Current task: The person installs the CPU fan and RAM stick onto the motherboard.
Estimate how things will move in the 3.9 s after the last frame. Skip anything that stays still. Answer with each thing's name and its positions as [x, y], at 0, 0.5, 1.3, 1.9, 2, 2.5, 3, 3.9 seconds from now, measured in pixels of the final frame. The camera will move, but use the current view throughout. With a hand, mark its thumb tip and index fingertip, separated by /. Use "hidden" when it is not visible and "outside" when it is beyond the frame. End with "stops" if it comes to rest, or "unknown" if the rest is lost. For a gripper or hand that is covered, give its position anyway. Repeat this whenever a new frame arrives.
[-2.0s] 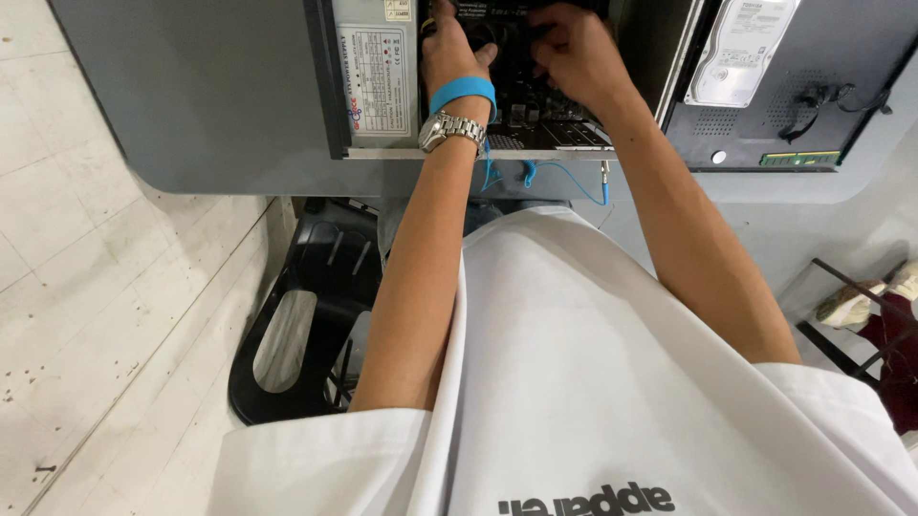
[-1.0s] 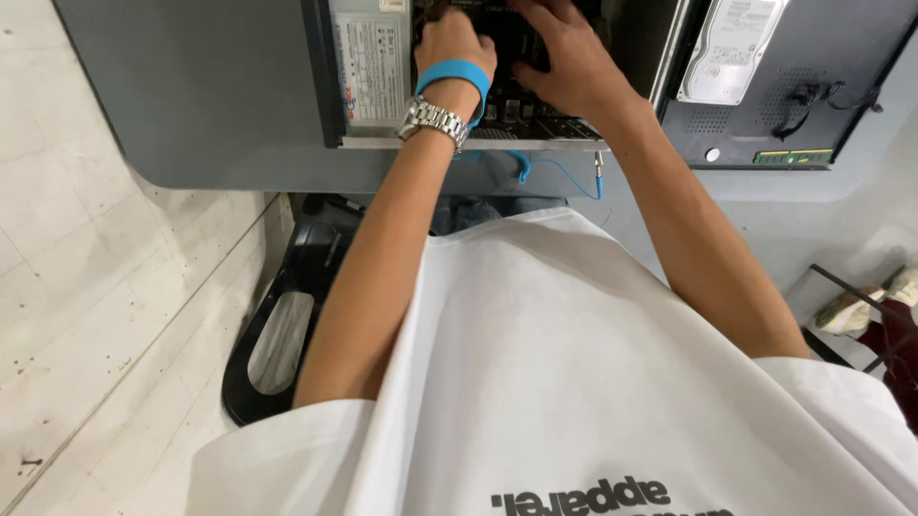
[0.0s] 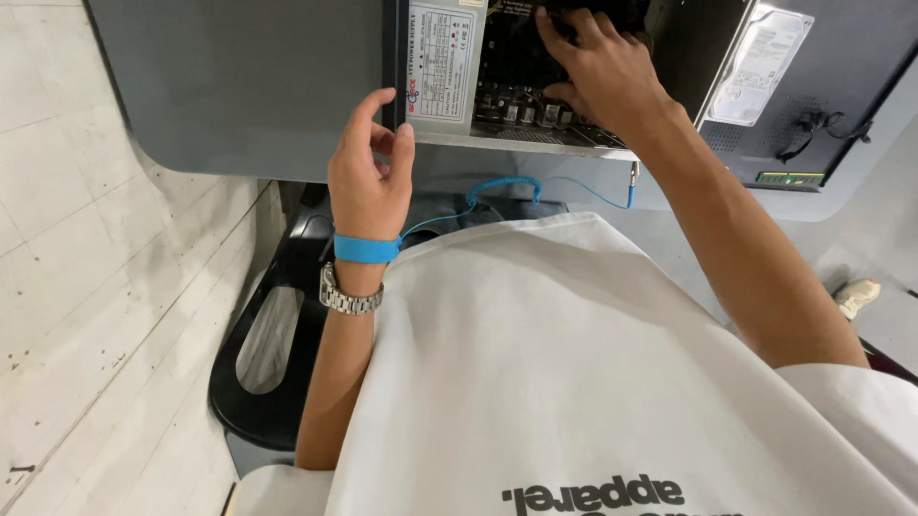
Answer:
right hand: [551, 101]/[542, 22] [544, 106]/[527, 13] [535, 105]/[523, 8] [585, 57]/[584, 30] [580, 69]/[565, 62] [587, 77]/[586, 58] [576, 51]/[574, 24] [585, 121]/[582, 114]

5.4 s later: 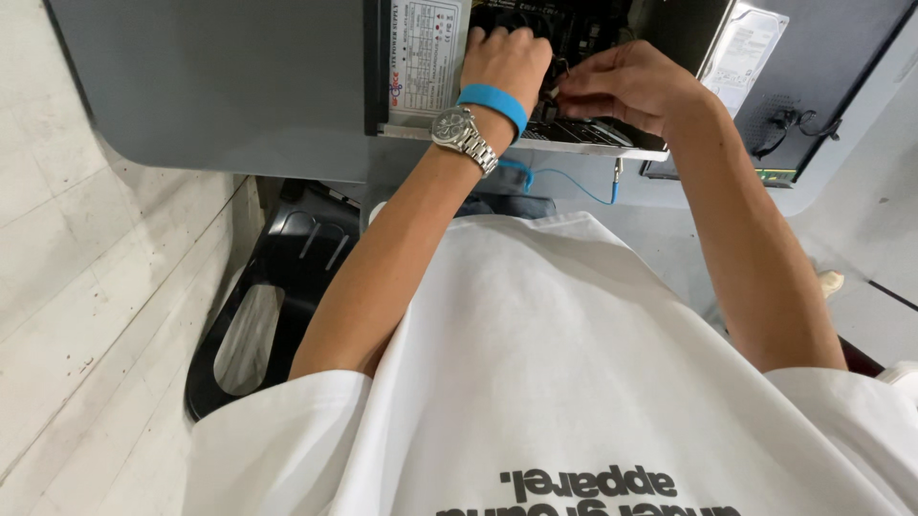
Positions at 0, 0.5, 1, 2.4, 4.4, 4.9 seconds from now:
black CPU cooler fan: [519, 20] [514, 26] [510, 33] [510, 33] [510, 33] [515, 44]
left hand: [528, 71]/[537, 74] [524, 39]/[543, 27] [410, 4]/outside [413, 12]/outside [413, 14]/outside [414, 15]/outside
right hand: [568, 94]/[563, 92] [538, 105]/[536, 98] [541, 106]/[547, 99] [526, 93]/[551, 98] [534, 72]/[532, 40] [517, 87]/outside

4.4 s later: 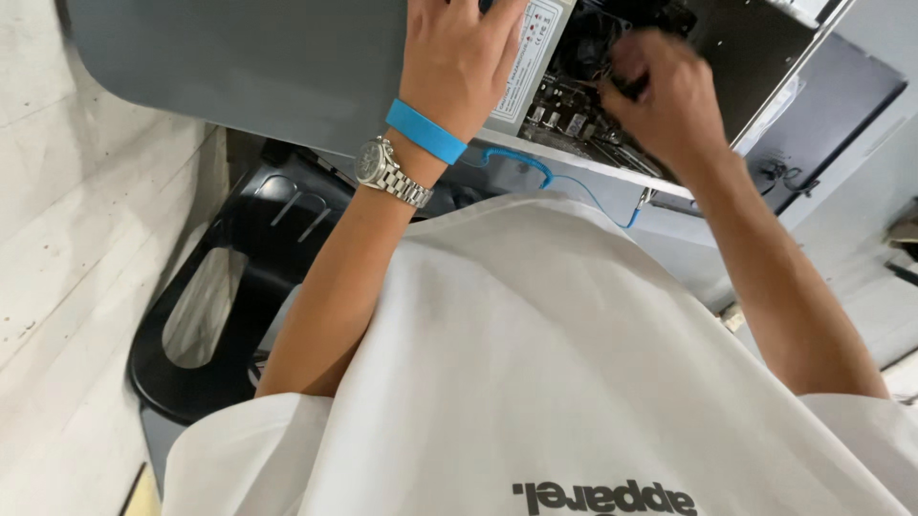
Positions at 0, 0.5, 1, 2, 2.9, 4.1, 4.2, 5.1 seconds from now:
left hand: [513, 13]/outside [516, 14]/outside [512, 12]/outside [574, 53]/[631, 2] [574, 109]/[625, 28] [577, 113]/[622, 36] stops
right hand: [602, 94]/[609, 62] [575, 103]/[587, 13] [593, 103]/[615, 11] [610, 116]/[625, 64] [718, 179]/[760, 151] [670, 92]/[659, 69] [646, 87]/[632, 74] [644, 69]/[647, 56]

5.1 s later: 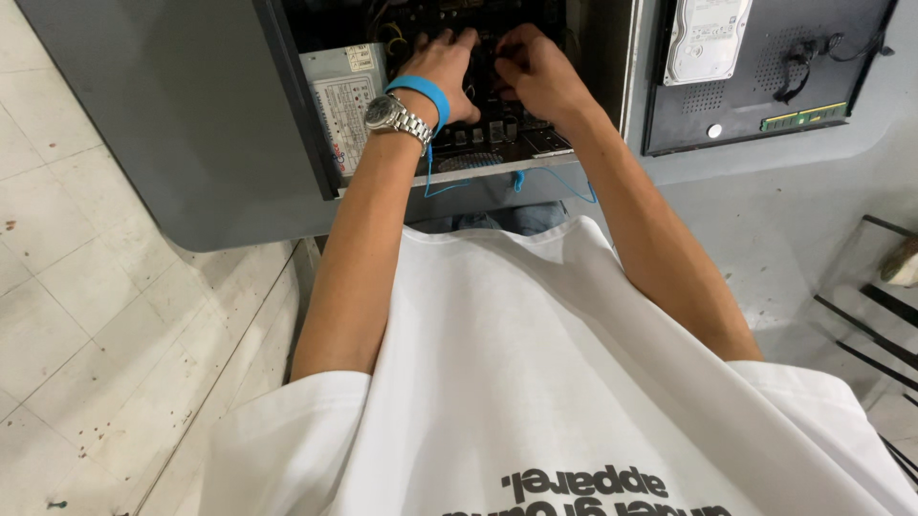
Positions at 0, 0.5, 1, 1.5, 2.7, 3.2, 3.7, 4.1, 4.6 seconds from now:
left hand: [476, 128]/[476, 46] [469, 122]/[478, 47] [468, 106]/[479, 35] [466, 108]/[478, 41] [466, 105]/[473, 51] [480, 110]/[482, 30] [455, 81]/[457, 86] [460, 76]/[481, 49] [471, 90]/[469, 42]
right hand: [497, 67]/[496, 55] [497, 85]/[493, 73] [503, 94]/[491, 90] [489, 94]/[491, 78] [499, 113]/[488, 71] [693, 159]/[687, 145] [586, 260]/[578, 248] [585, 301]/[580, 317] [725, 170]/[723, 162]

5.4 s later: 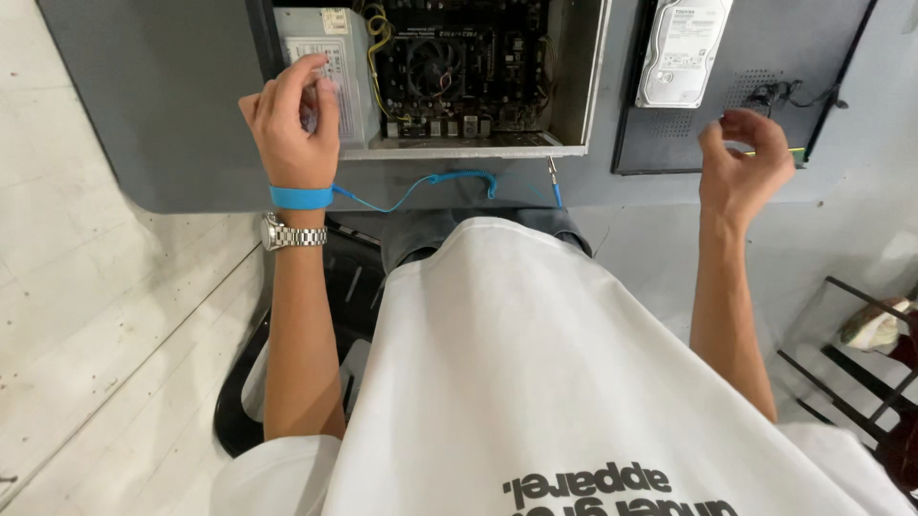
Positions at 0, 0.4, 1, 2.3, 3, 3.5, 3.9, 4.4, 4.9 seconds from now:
silver coin cell battery: [719, 123] [497, 96] [480, 75] hidden hidden hidden hidden hidden hidden
left hand: [323, 91]/[326, 73] [306, 90]/[322, 79] [306, 98]/[321, 90] [304, 97]/[317, 88] [304, 96]/[320, 88] [309, 94]/[322, 86] [311, 95]/[325, 89] [312, 95]/[327, 90] [321, 96]/[341, 91]
right hand: [710, 137]/[716, 124] [505, 104]/[499, 87] [479, 93]/[482, 81] [477, 108]/[479, 96] [477, 101]/[477, 95] [482, 105]/[489, 95] [461, 108]/[458, 35] [452, 115]/[418, 45] [622, 116]/[614, 119]

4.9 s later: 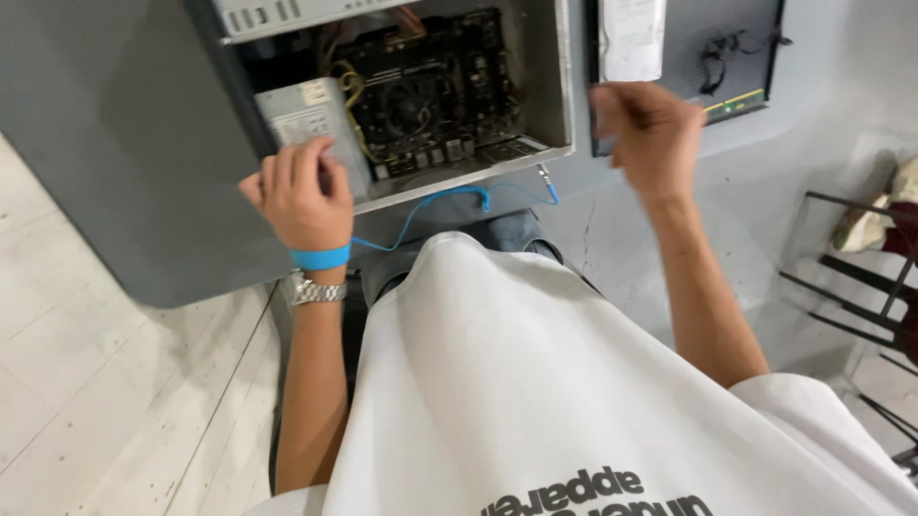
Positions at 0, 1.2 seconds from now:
green RAM stick: [733, 105] [680, 112]
right hand: [601, 108]/[594, 114] [689, 108]/[692, 118]

